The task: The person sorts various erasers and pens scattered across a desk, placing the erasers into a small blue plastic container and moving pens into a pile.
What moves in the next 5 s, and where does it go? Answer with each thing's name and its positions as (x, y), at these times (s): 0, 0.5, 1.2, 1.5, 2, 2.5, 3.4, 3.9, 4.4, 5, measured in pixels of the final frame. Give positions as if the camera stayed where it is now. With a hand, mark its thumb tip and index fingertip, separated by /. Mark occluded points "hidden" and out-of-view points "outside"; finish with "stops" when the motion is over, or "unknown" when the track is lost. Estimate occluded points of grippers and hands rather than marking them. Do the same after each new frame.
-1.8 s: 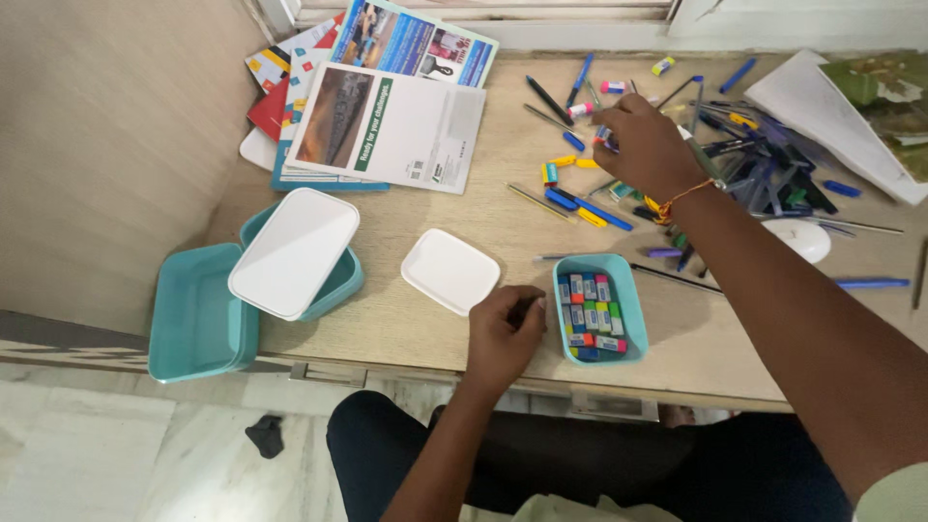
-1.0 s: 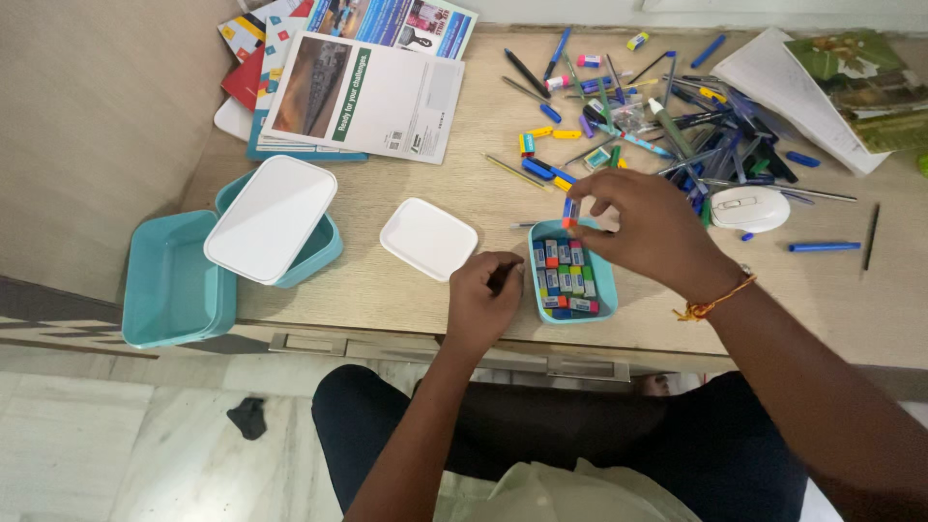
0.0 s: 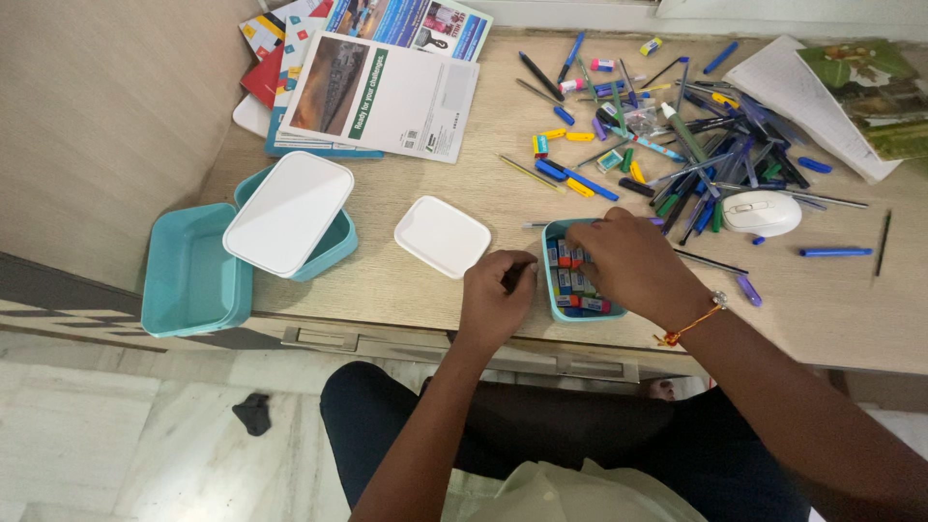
right hand: (581, 269)/(579, 250) (585, 271)/(585, 253) (584, 273)/(585, 249) (577, 265)/(585, 248) (567, 278)/(580, 256) (568, 276)/(575, 254) (579, 267)/(584, 249) (568, 264)/(579, 241) (581, 162)/(593, 155) (582, 94)/(576, 78)

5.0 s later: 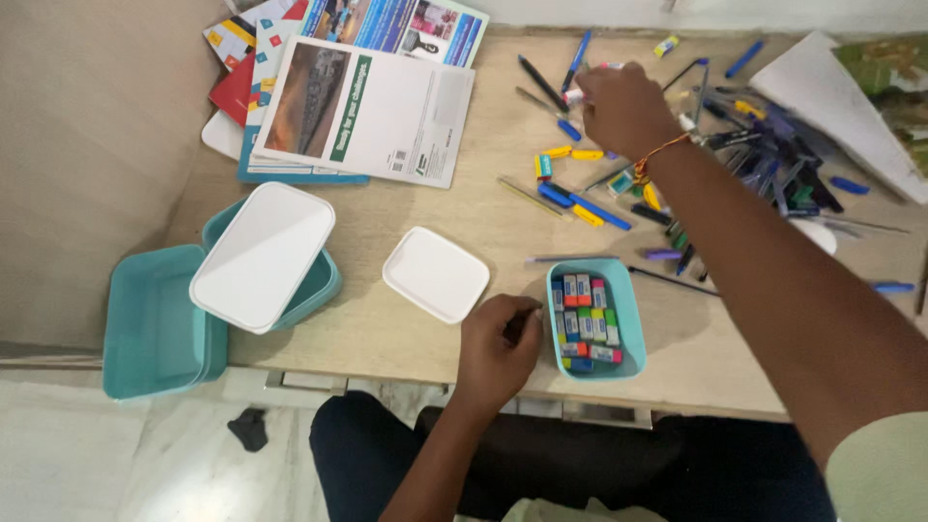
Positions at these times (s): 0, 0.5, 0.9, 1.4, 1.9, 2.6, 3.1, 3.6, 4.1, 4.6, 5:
pink eraser in paper sleeve: (574, 96) (575, 111) (601, 119) (641, 184) (594, 292) (563, 341) (559, 337) (556, 331) stops
right hand: (592, 112)/(585, 93) (585, 121)/(576, 111) (609, 125)/(603, 111) (630, 215)/(629, 168) (594, 320)/(589, 277) (570, 365)/(553, 329) (575, 357)/(561, 330) (569, 351)/(562, 320) (566, 358)/(555, 324) (573, 356)/(568, 327) (592, 254)/(609, 237)

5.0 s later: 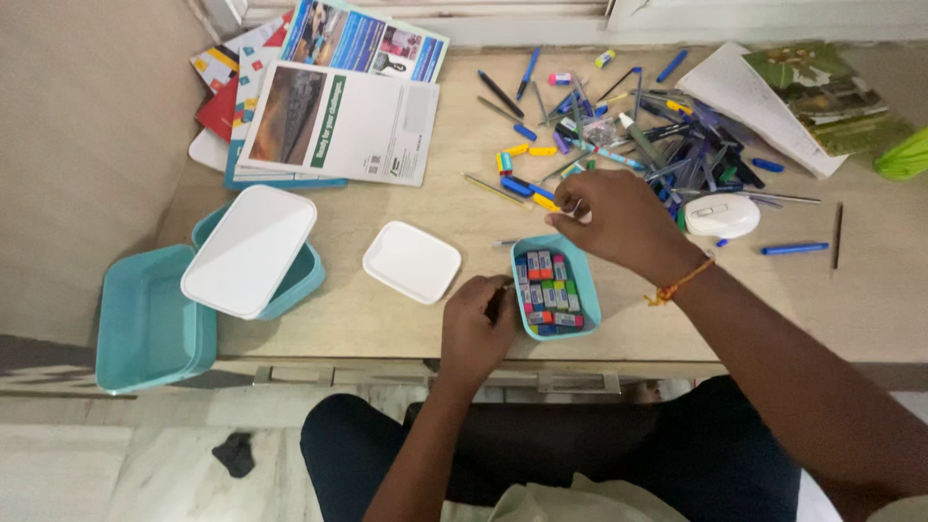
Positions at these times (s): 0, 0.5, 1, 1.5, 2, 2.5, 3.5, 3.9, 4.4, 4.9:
pink eraser in paper sleeve: (560, 78) (560, 78) (560, 89) (561, 99) (562, 107) (576, 137) (541, 288) (537, 291) stops
right hand: (552, 224)/(565, 209) (572, 128)/(580, 119) (560, 105)/(559, 84) (563, 102)/(549, 88) (571, 111)/(567, 107) (586, 145)/(576, 123) (548, 294)/(534, 286) (541, 292)/(532, 282) (547, 311)/(532, 287) (543, 314)/(529, 286)

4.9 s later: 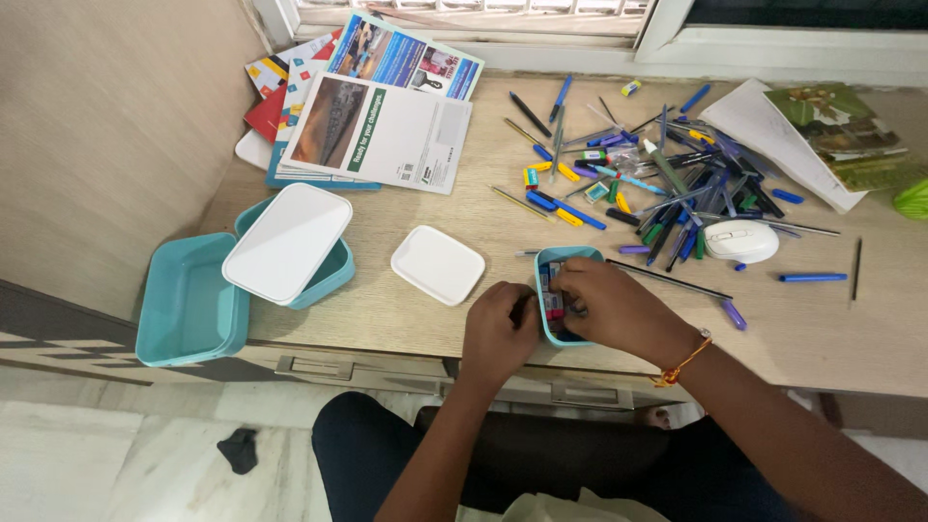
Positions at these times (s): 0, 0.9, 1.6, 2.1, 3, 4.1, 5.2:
left hand: (533, 302)/(531, 297) (535, 303)/(535, 297) (533, 305)/(535, 299) (533, 306)/(533, 296) (537, 310)/(539, 301) (585, 209)/(589, 189) (643, 119)/(640, 100)
right hand: (566, 322)/(553, 295) (607, 266)/(612, 265) (615, 286)/(616, 295) (614, 288)/(613, 296) (614, 284)/(617, 293) (620, 272)/(624, 277) (617, 274)/(622, 283)

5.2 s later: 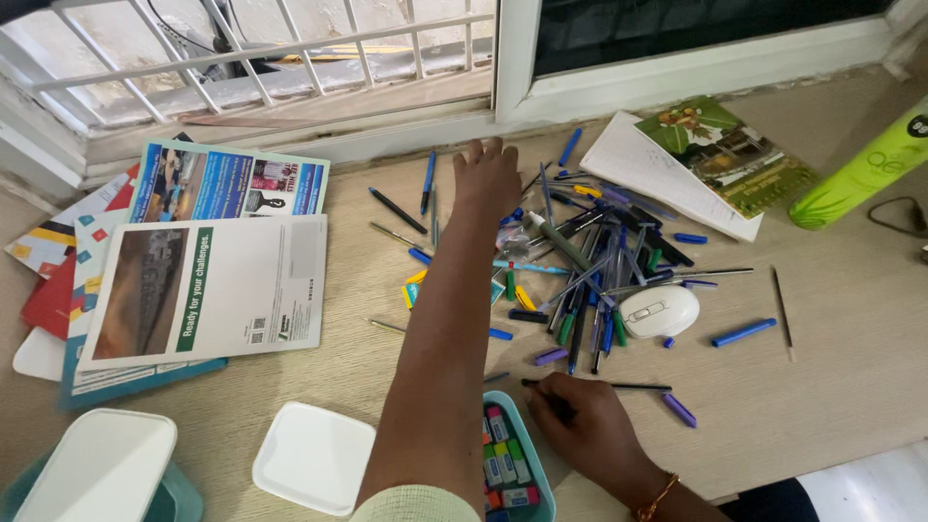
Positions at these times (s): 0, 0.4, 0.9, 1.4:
yellow eraser in paper sleeve: hidden hidden (510, 178) (471, 377)
left hand: (520, 179)/(511, 157) (504, 182)/(508, 178) (525, 185)/(516, 170) (489, 387)/(482, 367)

